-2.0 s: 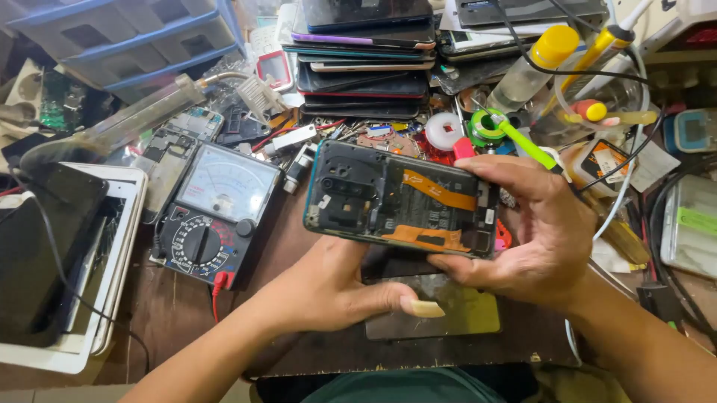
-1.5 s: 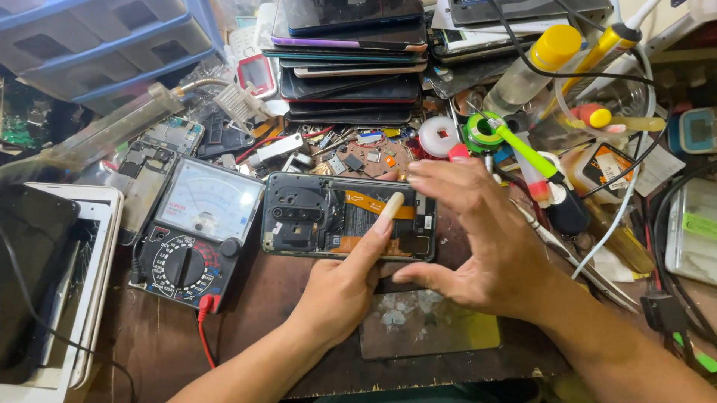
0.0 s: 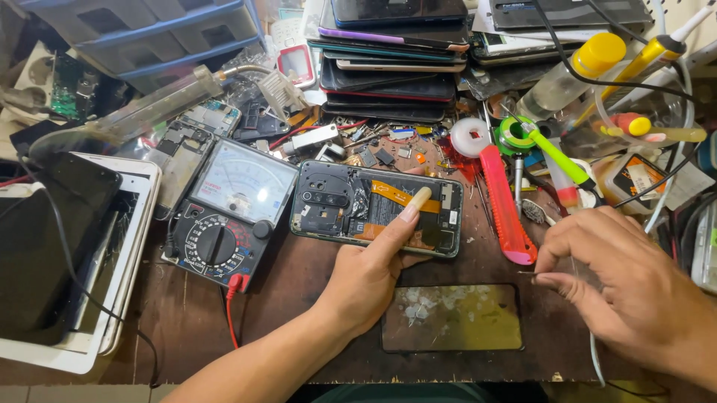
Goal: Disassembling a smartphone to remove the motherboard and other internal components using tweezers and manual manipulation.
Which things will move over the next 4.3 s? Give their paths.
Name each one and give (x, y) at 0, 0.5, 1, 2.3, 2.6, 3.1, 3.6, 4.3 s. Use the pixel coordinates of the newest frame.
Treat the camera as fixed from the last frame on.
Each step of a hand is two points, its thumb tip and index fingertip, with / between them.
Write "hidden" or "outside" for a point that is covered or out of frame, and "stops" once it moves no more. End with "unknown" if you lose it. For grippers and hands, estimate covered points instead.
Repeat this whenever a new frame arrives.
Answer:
opened smartphone: (376, 209) (376, 203) (375, 205) (392, 217) (416, 231) (413, 228) (383, 212) (374, 212)
metal tweezers: (551, 222) (544, 169) (561, 172) (566, 152) (541, 155) (539, 154) (575, 151) (565, 167)
narrow black plastic cover: (451, 215) (448, 203) (446, 208) (468, 243) (489, 266) (485, 260) (460, 224) (450, 211)
small black speaker module: (435, 240) (429, 226) (423, 228) (446, 266) (466, 286) (463, 281) (443, 250) (436, 240)
black motherboard cover: (324, 200) (322, 194) (322, 194) (337, 195) (370, 203) (365, 209) (328, 199) (318, 205)
left hand: (412, 211)/(435, 195) (408, 208)/(432, 193) (406, 207)/(413, 173) (436, 233)/(455, 217) (466, 254)/(478, 216) (459, 249)/(475, 212) (421, 216)/(436, 179) (422, 222)/(426, 188)
right hand: (541, 277)/(544, 272) (505, 169)/(503, 162) (536, 174)/(509, 167) (516, 159)/(513, 158) (497, 176)/(491, 168) (494, 174)/(491, 172) (520, 153)/(521, 151) (505, 160)/(513, 166)

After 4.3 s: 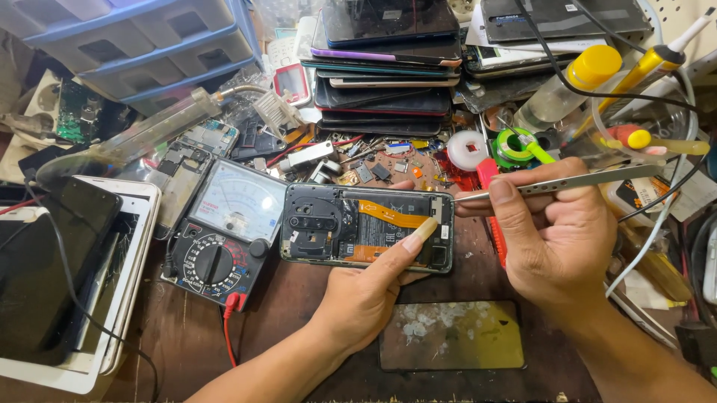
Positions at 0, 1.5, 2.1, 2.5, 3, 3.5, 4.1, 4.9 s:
opened smartphone: (367, 228) (361, 224) (359, 222) (356, 221) (335, 227) (342, 222) (297, 217) (322, 217)
metal tweezers: (557, 185) (510, 177) (509, 190) (526, 196) (513, 187) (479, 198) (552, 163) (511, 167)
narrow black plastic cover: (444, 227) (433, 223) (429, 228) (424, 225) (408, 210) (416, 215) (446, 204) (413, 196)
small black speaker module: (430, 256) (419, 247) (416, 246) (413, 241) (399, 230) (400, 233) (371, 210) (393, 229)
black motherboard cover: (311, 223) (307, 222) (307, 219) (305, 217) (286, 237) (292, 225) (241, 237) (265, 222)
left hand: (415, 239)/(420, 204) (413, 231)/(423, 214) (409, 227)/(419, 209) (395, 221)/(402, 188) (379, 217)/(377, 179) (376, 214)/(378, 173) (349, 234)/(325, 200) (354, 210)/(353, 173)
right hand: (496, 177)/(505, 183) (469, 193)/(477, 181) (471, 200)/(464, 202) (483, 196)/(456, 206) (458, 201)/(449, 203) (415, 232)/(419, 201) (466, 187)/(477, 189) (454, 169)/(445, 165)

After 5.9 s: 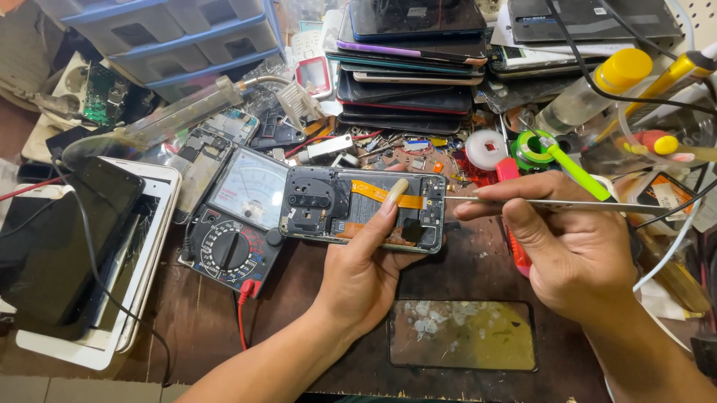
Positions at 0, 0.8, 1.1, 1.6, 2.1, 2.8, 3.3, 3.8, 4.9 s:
opened smartphone: (364, 209) (361, 207) (361, 208) (361, 207) (365, 210) (363, 210) (359, 209) (333, 205) (448, 297)
metal tweezers: (556, 204) (531, 199) (522, 191) (510, 188) (505, 190) (540, 224) (546, 244) (495, 220) (522, 213)
small black speaker module: (414, 232) (415, 231) (415, 232) (413, 231) (414, 238) (419, 239) (470, 218) (440, 193) (422, 186)
black motherboard cover: (310, 203) (307, 201) (307, 202) (306, 200) (312, 200) (309, 203) (305, 203) (276, 207) (438, 233)
left hand: (391, 207)/(398, 177) (393, 204)/(397, 166) (394, 207)/(400, 174) (393, 206)/(402, 174) (404, 214)/(414, 184) (414, 222)/(410, 186) (409, 212)/(397, 169) (363, 203)/(378, 174) (467, 348)/(485, 327)
right hand: (509, 203)/(486, 195) (485, 199)/(468, 199) (484, 194)/(467, 195) (479, 193)/(460, 195) (485, 196)/(464, 198) (485, 216)/(480, 200) (473, 233)/(509, 218) (464, 193)/(464, 195) (460, 218)/(475, 195)

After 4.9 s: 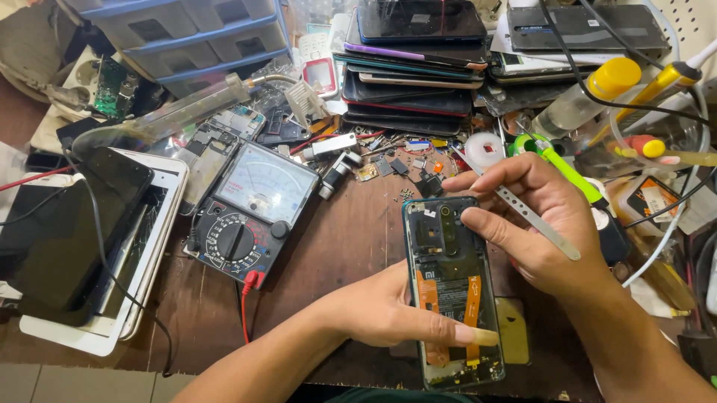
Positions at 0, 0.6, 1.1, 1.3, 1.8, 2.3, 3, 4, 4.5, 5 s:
opened smartphone: (453, 291) (438, 251) (426, 239) (425, 237) (422, 233) (418, 231) (423, 237) (422, 239) (426, 243) (430, 246)
metal tweezers: (524, 212) (543, 209) (577, 202) (590, 195) (559, 207) (541, 221) (535, 200) (535, 202) (533, 195) (568, 236)
black motherboard cover: (444, 229) (443, 196) (425, 184) (423, 182) (418, 177) (415, 175) (422, 177) (423, 178) (428, 178) (434, 181)
left hand: (471, 339)/(487, 321) (456, 249)/(450, 198) (445, 230)/(438, 185) (445, 227)/(437, 188) (421, 213)/(427, 180) (419, 211)/(426, 178) (427, 222)/(436, 197) (432, 224)/(432, 187) (430, 221)/(437, 194) (439, 223)/(443, 186)
right hand: (465, 215)/(480, 194) (490, 181)/(502, 170) (515, 174)/(514, 156) (530, 173)/(498, 164) (494, 203)/(496, 188) (479, 204)/(477, 193) (498, 198)/(482, 186) (493, 202)/(480, 189) (500, 196)/(481, 182) (511, 185)/(519, 166)

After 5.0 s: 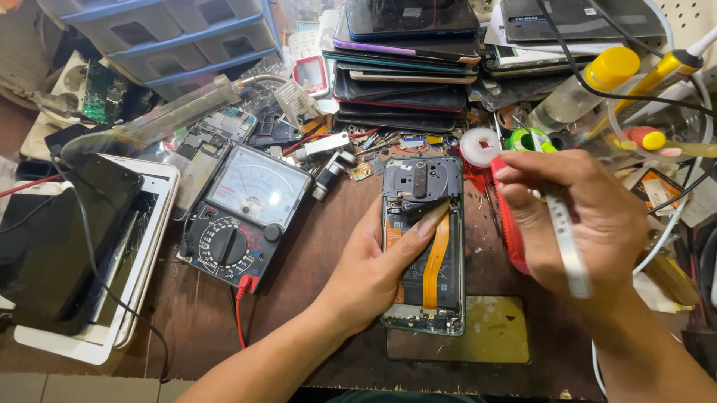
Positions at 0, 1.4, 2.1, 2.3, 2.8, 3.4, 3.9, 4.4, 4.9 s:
opened smartphone: (423, 247) (357, 205) (401, 236) (411, 248) (424, 253) (423, 248) (419, 244) stops
metal tweezers: (563, 235) (491, 225) (504, 220) (546, 207) (622, 175) (597, 178) (586, 174) (570, 175) (558, 174)
black motherboard cover: (421, 182) (414, 151) stops
left hand: (431, 224)/(436, 185) (341, 192)/(341, 152) (395, 232)/(410, 182) (405, 238)/(426, 184) (426, 246)/(441, 203) (430, 242)/(437, 196) (428, 239)/(436, 197) stops
right hand: (504, 183)/(512, 163) (463, 180)/(458, 167) (476, 182)/(465, 160) (497, 170)/(513, 132) (589, 165)/(551, 132) (540, 176)/(528, 177) (531, 170)/(520, 172) (517, 174)/(504, 178) (508, 178)/(494, 182)

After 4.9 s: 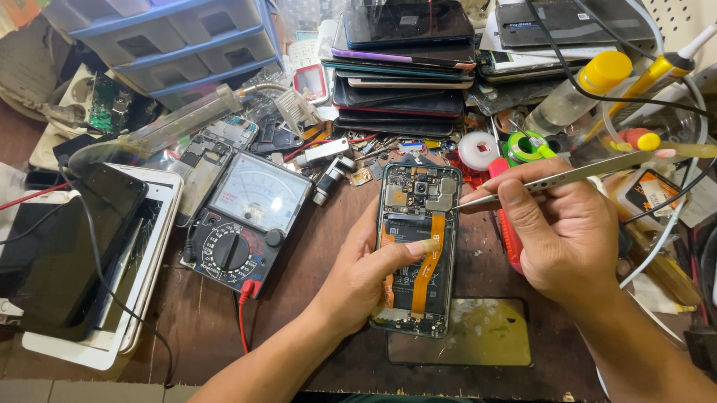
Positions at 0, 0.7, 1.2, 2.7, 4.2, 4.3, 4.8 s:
metal tweezers: (553, 180) (552, 178) (541, 176) (532, 180) (527, 179) (527, 179) (541, 174)
right hand: (504, 184)/(491, 188) (507, 180)/(496, 188) (500, 178)/(484, 192) (507, 174)/(489, 173) (506, 174)/(484, 176) (505, 173)/(481, 178) (517, 170)/(496, 178)

